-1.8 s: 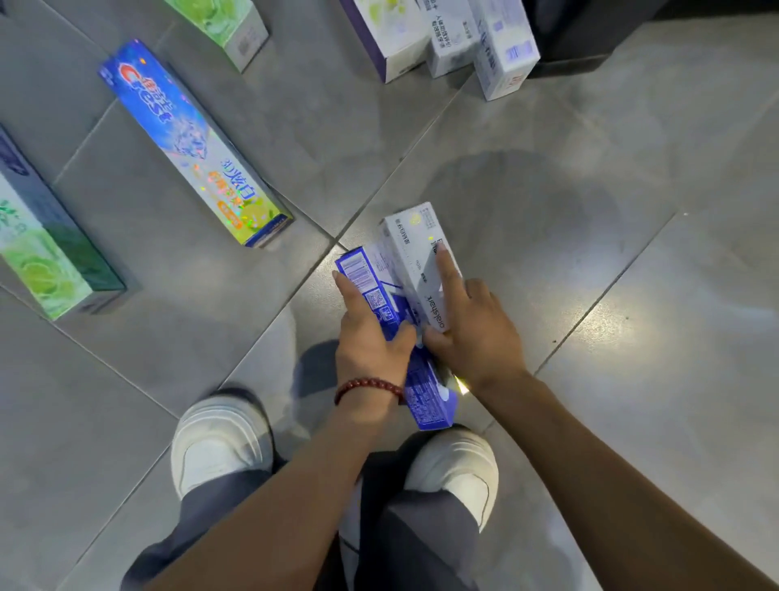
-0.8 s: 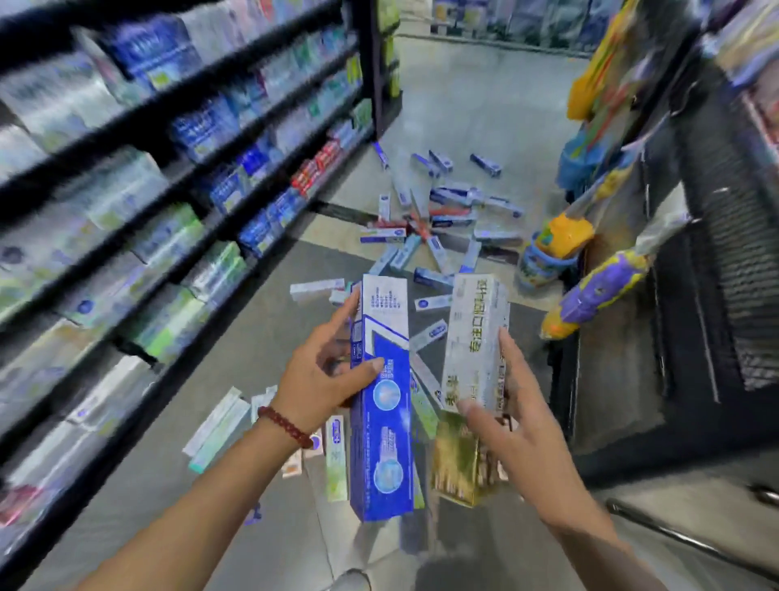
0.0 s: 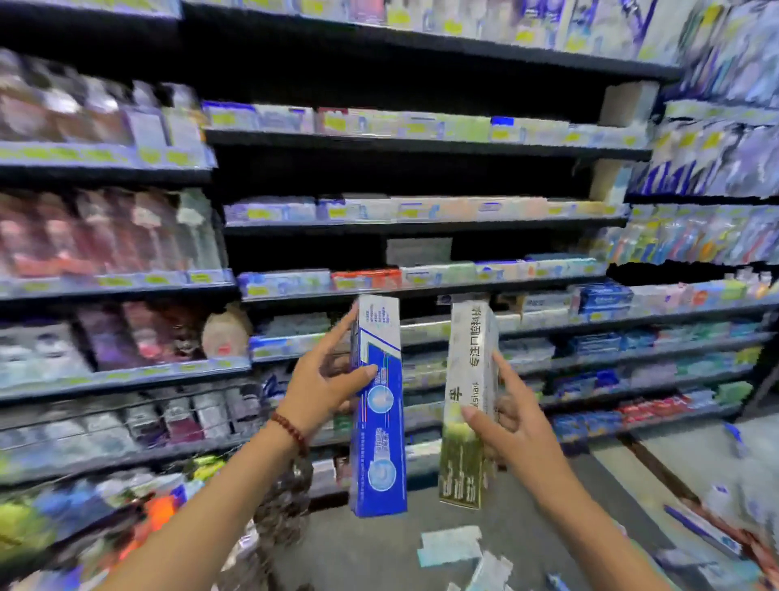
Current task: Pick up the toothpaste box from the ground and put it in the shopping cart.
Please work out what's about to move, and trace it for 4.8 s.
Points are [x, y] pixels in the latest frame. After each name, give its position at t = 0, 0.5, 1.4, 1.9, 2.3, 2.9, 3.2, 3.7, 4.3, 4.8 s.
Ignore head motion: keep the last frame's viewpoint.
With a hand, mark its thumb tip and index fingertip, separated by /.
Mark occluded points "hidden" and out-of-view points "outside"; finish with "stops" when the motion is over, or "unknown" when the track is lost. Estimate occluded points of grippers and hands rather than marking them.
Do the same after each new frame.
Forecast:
blue toothpaste box with white end: [379, 405] [13, 406] outside outside outside stops
silver and gold toothpaste box: [467, 402] [131, 374] [94, 493] outside outside stops
left hand: [370, 371]/[360, 312] [23, 384]/outside outside outside [3, 499]/[7, 483] [252, 364]/[268, 330] [400, 413]/[423, 376] [505, 447]/[521, 419] [480, 416]/[486, 404] [438, 513]/[443, 499]
right hand: [457, 410]/[491, 351] [126, 378]/[157, 323] [72, 496]/[95, 457] outside/[65, 555] [76, 472]/[99, 452] [303, 390]/[321, 368] [493, 484]/[516, 461] [599, 556]/[624, 543] [516, 427]/[528, 425] [464, 529]/[471, 527]

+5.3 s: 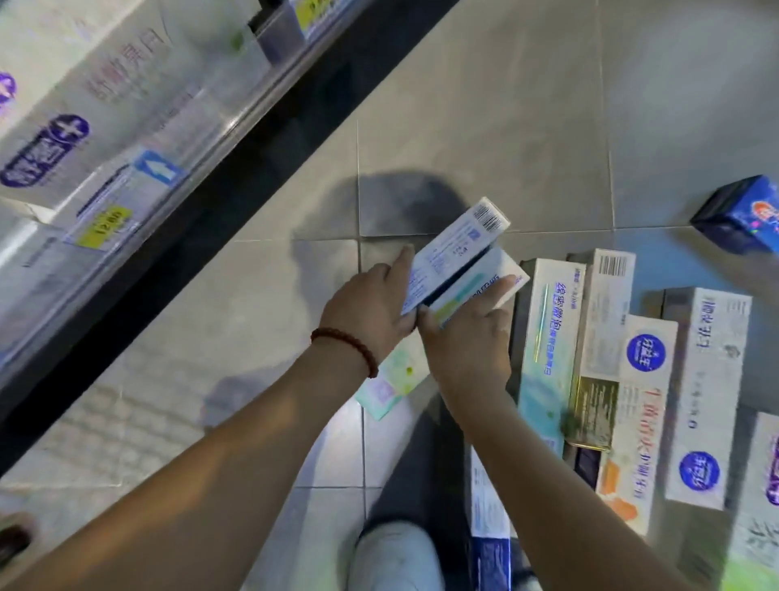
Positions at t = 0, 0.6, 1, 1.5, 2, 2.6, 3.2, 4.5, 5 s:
white toothpaste box with orange picture: [432, 268] [392, 284] hidden hidden hidden hidden hidden hidden hidden
teal and white toothpaste box: [438, 331] [496, 347] hidden hidden hidden hidden hidden hidden hidden
left hand: [422, 304]/[407, 236] [394, 334]/[364, 232] unknown
right hand: [421, 304]/[513, 273] [458, 330]/[542, 202] unknown

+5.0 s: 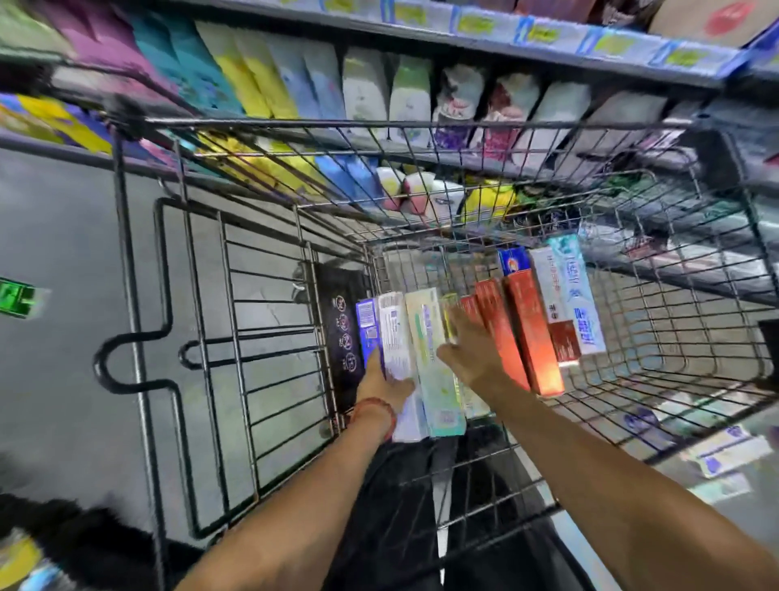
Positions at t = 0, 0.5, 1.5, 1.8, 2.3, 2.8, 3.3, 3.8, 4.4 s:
teal and white toothpaste box: [435, 362] [442, 376] stops
silver and blue SP-4 toothpaste box: [668, 413] [668, 413] [668, 413] [668, 413] [668, 413] [668, 413] [668, 413] [666, 396] [776, 389]
teal and white toothpaste box: [725, 413] [725, 413] [725, 413] [725, 413] [725, 413] [725, 413] [725, 413] [717, 403] outside
left hand: [414, 382]/[392, 350] [438, 293]/[438, 230] outside outside outside outside [674, 421]/[690, 390] [668, 398]/[680, 371] [776, 389]/outside
right hand: [442, 350]/[446, 309] [552, 289]/[565, 263] outside outside outside outside [709, 408]/[731, 403] [688, 394]/[725, 396] outside

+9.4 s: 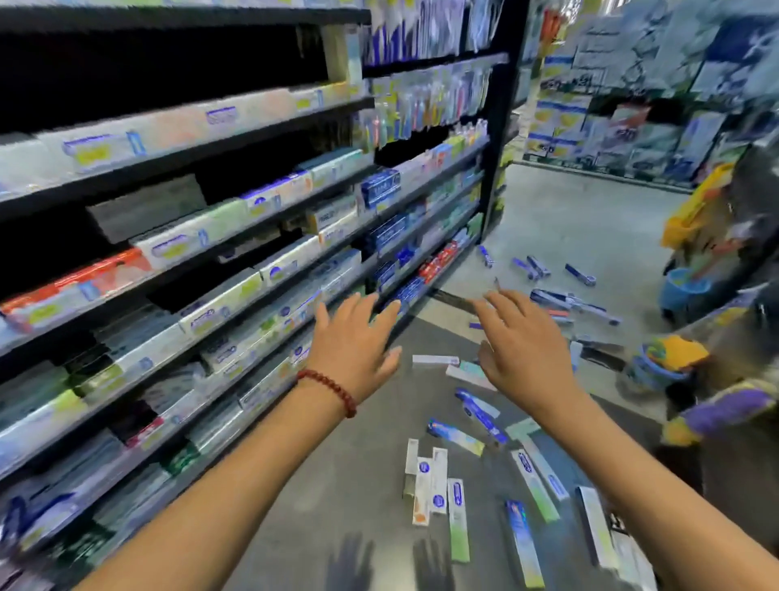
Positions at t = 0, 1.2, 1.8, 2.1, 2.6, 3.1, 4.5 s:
silver and gold toothpaste box: [411, 467] [411, 467] [411, 467] [408, 461] [401, 462] [398, 426] [373, 25]
white and blue toothpaste box with orange picture: [422, 491] [422, 491] [422, 491] [422, 491] [418, 482] [424, 446] [468, 38]
left hand: [396, 350]/[393, 302] [415, 387]/[417, 372] [417, 468]/[412, 444] [412, 475]/[411, 447] [402, 474]/[405, 443] [401, 435]/[399, 407] [375, 38]/outside
right hand: [501, 350]/[489, 314] [453, 408]/[454, 406] [417, 482]/[430, 464] [415, 504]/[427, 483] [408, 491]/[426, 469] [417, 443]/[432, 426] [461, 16]/outside

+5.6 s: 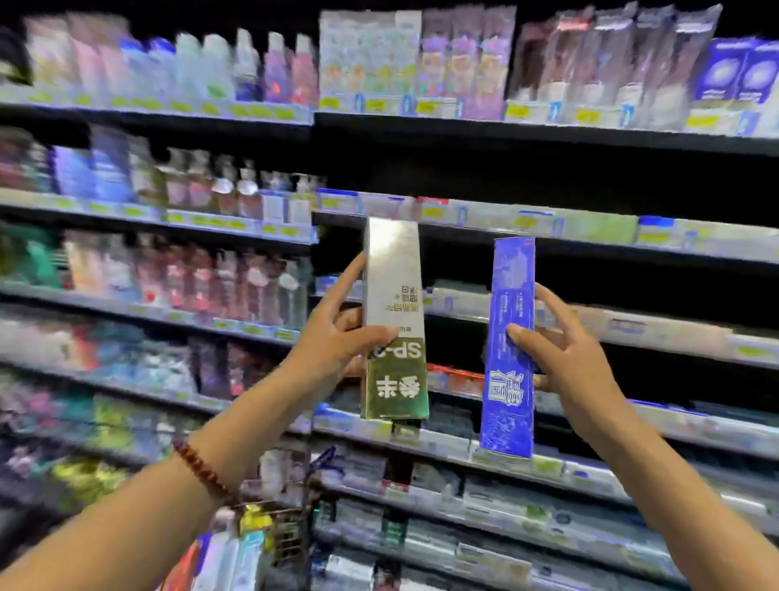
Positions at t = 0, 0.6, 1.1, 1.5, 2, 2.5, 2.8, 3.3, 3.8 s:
silver and gold toothpaste box: [394, 319] outside outside [66, 520] [81, 582] outside outside hidden hidden
white and blue toothpaste box with orange picture: [509, 347] [34, 405] [80, 478] [127, 521] [128, 573] [107, 581] [107, 581] hidden hidden
left hand: [399, 341]/[371, 260] outside outside [74, 533]/[70, 495] outside/[94, 553] [122, 491]/[138, 474] [187, 420]/[210, 409] [344, 567]/[382, 529] outside
right hand: [507, 329]/[523, 285] [53, 390]/[84, 347] [86, 468]/[118, 431] [122, 517]/[156, 485] [123, 574]/[157, 543] [171, 514]/[186, 505] [224, 450]/[239, 433] outside unknown

